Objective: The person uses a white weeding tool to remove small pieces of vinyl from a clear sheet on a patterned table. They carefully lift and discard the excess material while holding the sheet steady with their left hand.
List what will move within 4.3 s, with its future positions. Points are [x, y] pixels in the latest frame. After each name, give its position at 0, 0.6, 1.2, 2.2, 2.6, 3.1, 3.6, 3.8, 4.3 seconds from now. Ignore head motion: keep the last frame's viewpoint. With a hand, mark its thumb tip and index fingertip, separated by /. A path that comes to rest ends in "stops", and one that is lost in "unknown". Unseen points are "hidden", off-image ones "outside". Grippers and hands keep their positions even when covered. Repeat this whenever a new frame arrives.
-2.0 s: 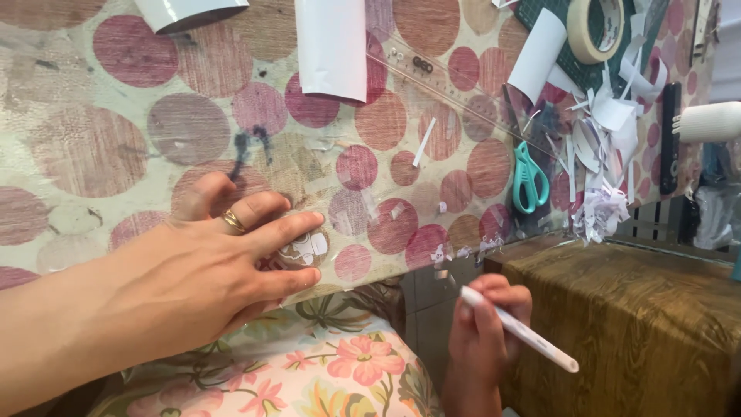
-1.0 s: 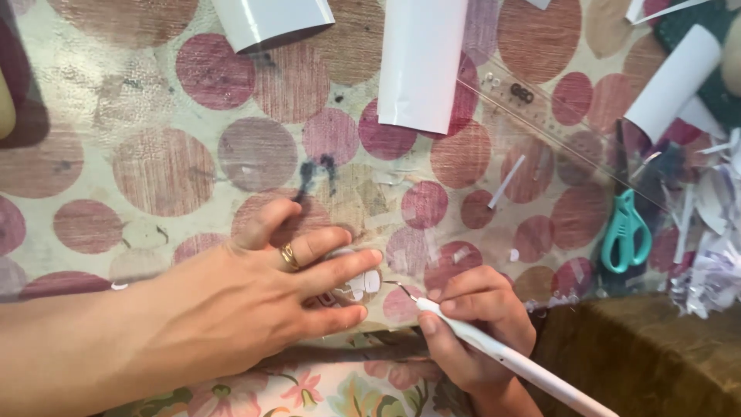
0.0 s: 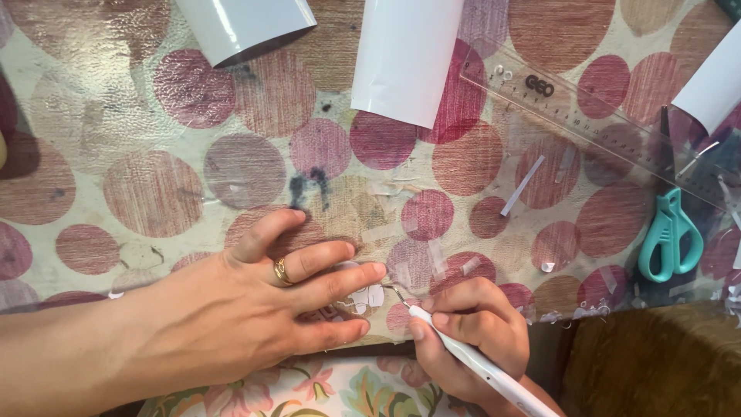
left hand: [294, 329]/[357, 325] [296, 336]/[356, 325] stops

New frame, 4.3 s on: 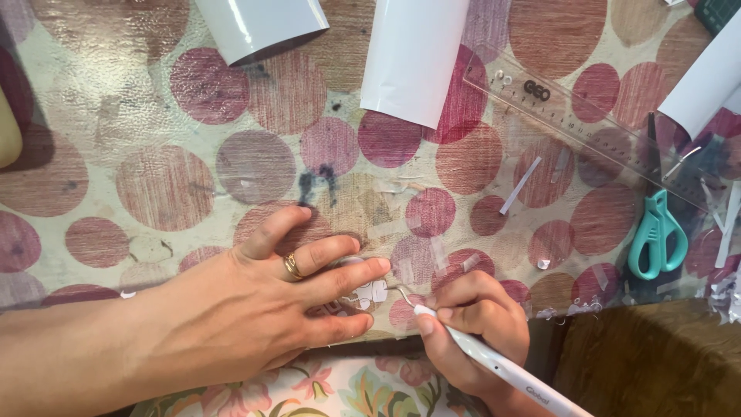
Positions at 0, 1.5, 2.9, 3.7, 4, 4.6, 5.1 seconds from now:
white weeding tool: [504, 366] [510, 374] [436, 412] outside [453, 414] [495, 414] outside
clear sheet with white vinyl design: [354, 299] [356, 298] [348, 319] [336, 310] [335, 311] [332, 316] [313, 359]
left hand: [303, 335]/[360, 321] [306, 335]/[359, 319] [322, 386]/[386, 348] [310, 278]/[378, 273] [318, 265]/[364, 242] [313, 257]/[345, 261] [360, 398]/[378, 359]
right hand: [422, 317]/[451, 325] [421, 325]/[445, 341] [419, 334]/[431, 357] [405, 333]/[420, 352] [426, 336]/[441, 349] [463, 337]/[483, 349] [432, 416]/[446, 404]

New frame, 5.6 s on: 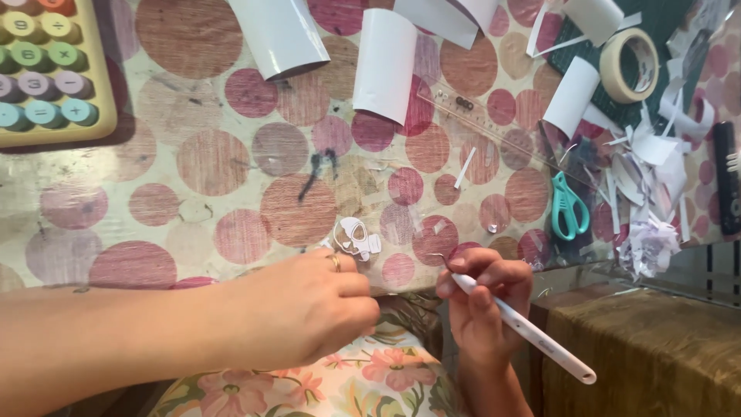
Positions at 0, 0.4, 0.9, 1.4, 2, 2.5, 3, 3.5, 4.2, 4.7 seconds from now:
white weeding tool: [518, 322] [489, 293] [477, 288] [470, 294] [472, 292] [471, 293] [469, 298] [472, 294] [478, 291] [480, 290]
left hand: [361, 323]/[337, 331] [366, 303]/[383, 263] [358, 292]/[373, 260] [357, 287]/[371, 261] [348, 296]/[376, 263] [339, 303]/[377, 266] [343, 302]/[377, 264] [344, 306]/[377, 266] stops
right hand: [480, 290]/[484, 284] [420, 264]/[437, 262] [407, 259]/[429, 262] [406, 267]/[425, 270] [406, 267]/[425, 272] [407, 268]/[427, 273] [406, 272]/[425, 276] [408, 269]/[425, 273] stops

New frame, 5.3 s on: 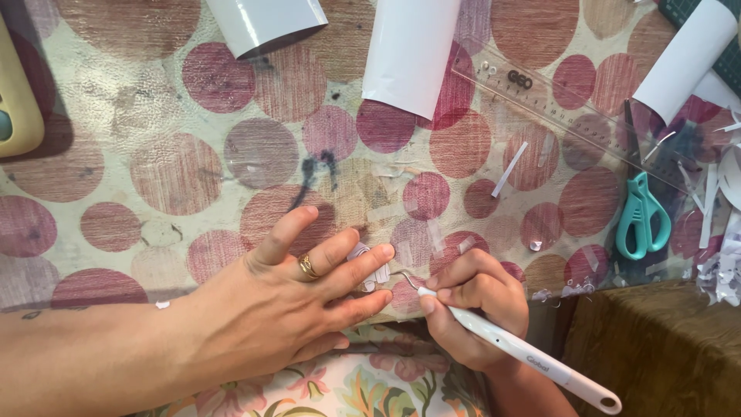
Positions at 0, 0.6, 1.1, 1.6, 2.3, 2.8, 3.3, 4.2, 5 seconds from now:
white weeding tool: [509, 343] [523, 342] [517, 344] [526, 337] [518, 342] [517, 343] [522, 329] [504, 373] [485, 364]
clear sheet with white vinyl design: [360, 284] [359, 284] [359, 284] [359, 287] [349, 292] [346, 297] [345, 296] [344, 285] [351, 277]
left hand: [348, 345]/[385, 295] [341, 339]/[383, 298] [342, 347]/[385, 298] [344, 356]/[386, 311] [355, 280]/[390, 264] [340, 275]/[390, 263] [367, 276]/[380, 261] [355, 249]/[365, 239] [353, 239]/[351, 241]
right hand: [424, 298]/[449, 306] [432, 300]/[456, 308] [426, 296]/[451, 307] [436, 298]/[460, 307] [431, 292]/[457, 306] [427, 293]/[457, 311] [437, 290]/[463, 309] [451, 301]/[478, 307] [434, 297]/[455, 285]

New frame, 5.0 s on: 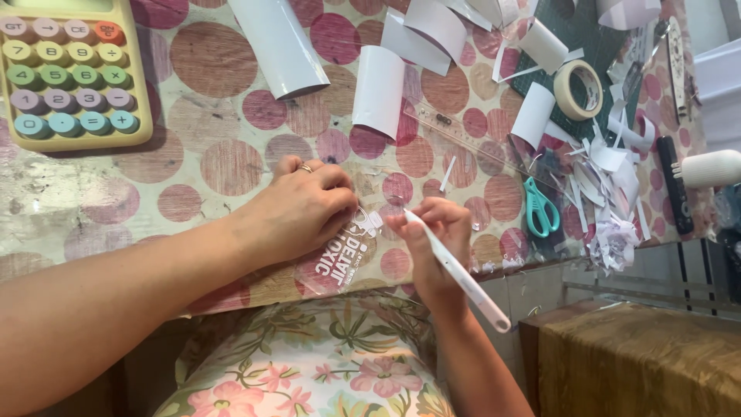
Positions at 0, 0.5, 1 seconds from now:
white weeding tool: [453, 266] [492, 265] [458, 297]
left hand: [351, 212]/[348, 218] [343, 212]/[355, 204] [373, 240]/[367, 240]
right hand: [413, 226]/[425, 217] [460, 224]/[461, 223] [409, 267]/[422, 263]

